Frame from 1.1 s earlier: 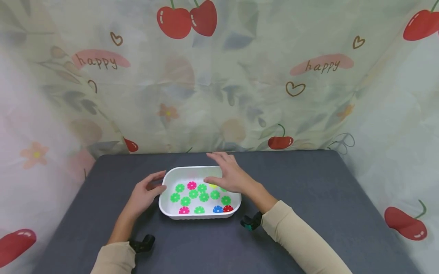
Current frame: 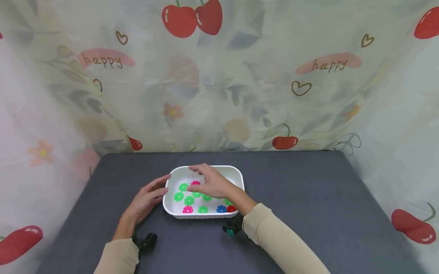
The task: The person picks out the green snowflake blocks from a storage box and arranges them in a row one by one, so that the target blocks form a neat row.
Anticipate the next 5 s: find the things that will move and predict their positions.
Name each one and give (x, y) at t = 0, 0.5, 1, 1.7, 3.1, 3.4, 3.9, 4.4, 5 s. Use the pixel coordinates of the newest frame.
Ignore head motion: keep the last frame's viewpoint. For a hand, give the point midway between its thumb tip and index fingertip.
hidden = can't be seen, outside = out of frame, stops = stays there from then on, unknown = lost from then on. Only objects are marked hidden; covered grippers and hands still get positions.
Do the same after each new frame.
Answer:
green snowflake block: (179, 196) (179, 196) (179, 196) (178, 196) (183, 186) (187, 181) (196, 173) (214, 168) (235, 167)
right hand: (190, 177) (182, 183) (179, 189) (180, 194) (184, 185) (188, 178) (198, 170) (215, 164) (234, 162)

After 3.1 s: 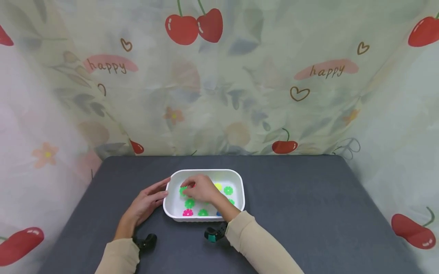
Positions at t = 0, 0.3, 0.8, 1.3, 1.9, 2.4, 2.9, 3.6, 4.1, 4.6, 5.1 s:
green snowflake block: (184, 189) (187, 184) (197, 176) (214, 171) (235, 170) (248, 176) (250, 187) stops
right hand: (184, 188) (188, 181) (198, 173) (215, 167) (234, 166) (247, 172) (249, 182) (251, 175) (250, 165) (241, 162) (230, 165)

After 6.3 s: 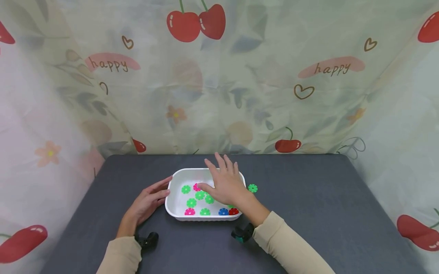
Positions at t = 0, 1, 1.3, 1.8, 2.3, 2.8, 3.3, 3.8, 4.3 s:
right hand: (203, 171) (187, 184) (185, 183) (182, 185) (185, 188) (184, 191) (184, 194) (186, 194) (183, 187)

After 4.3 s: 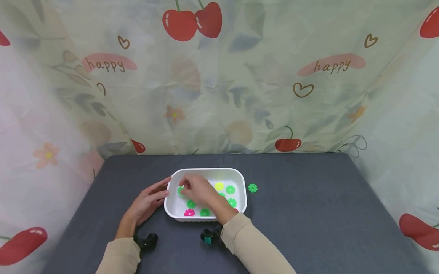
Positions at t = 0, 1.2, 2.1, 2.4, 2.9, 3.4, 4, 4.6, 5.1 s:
green snowflake block: (181, 190) (204, 171) (232, 170) (241, 170) (252, 177) (261, 185) stops
right hand: (183, 187) (206, 168) (233, 166) (241, 166) (252, 173) (260, 180) (261, 182) (263, 175) (256, 165)

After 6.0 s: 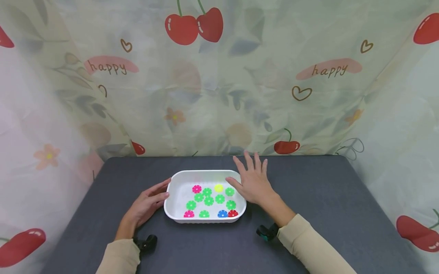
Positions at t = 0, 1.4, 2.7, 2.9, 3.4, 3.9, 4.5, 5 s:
green snowflake block: (191, 205) (191, 205) (191, 205) (191, 205) (191, 205) (191, 204) (191, 199) (193, 189)
right hand: (231, 166) (192, 180) (187, 197) (188, 198) (189, 199) (189, 202) (190, 197) (191, 187)

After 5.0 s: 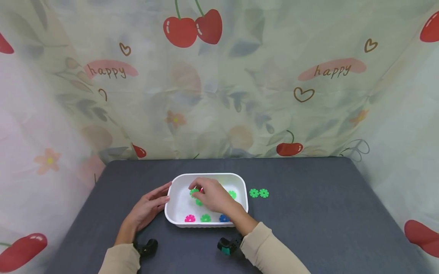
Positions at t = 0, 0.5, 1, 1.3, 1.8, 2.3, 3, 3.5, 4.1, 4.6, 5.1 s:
green snowflake block: (194, 193) (203, 184) (212, 180) (222, 177) (237, 178) (252, 180) (270, 186) (274, 190) stops
right hand: (192, 190) (202, 181) (212, 177) (221, 173) (236, 173) (250, 175) (268, 180) (273, 185) (272, 187) (276, 172) (265, 162)

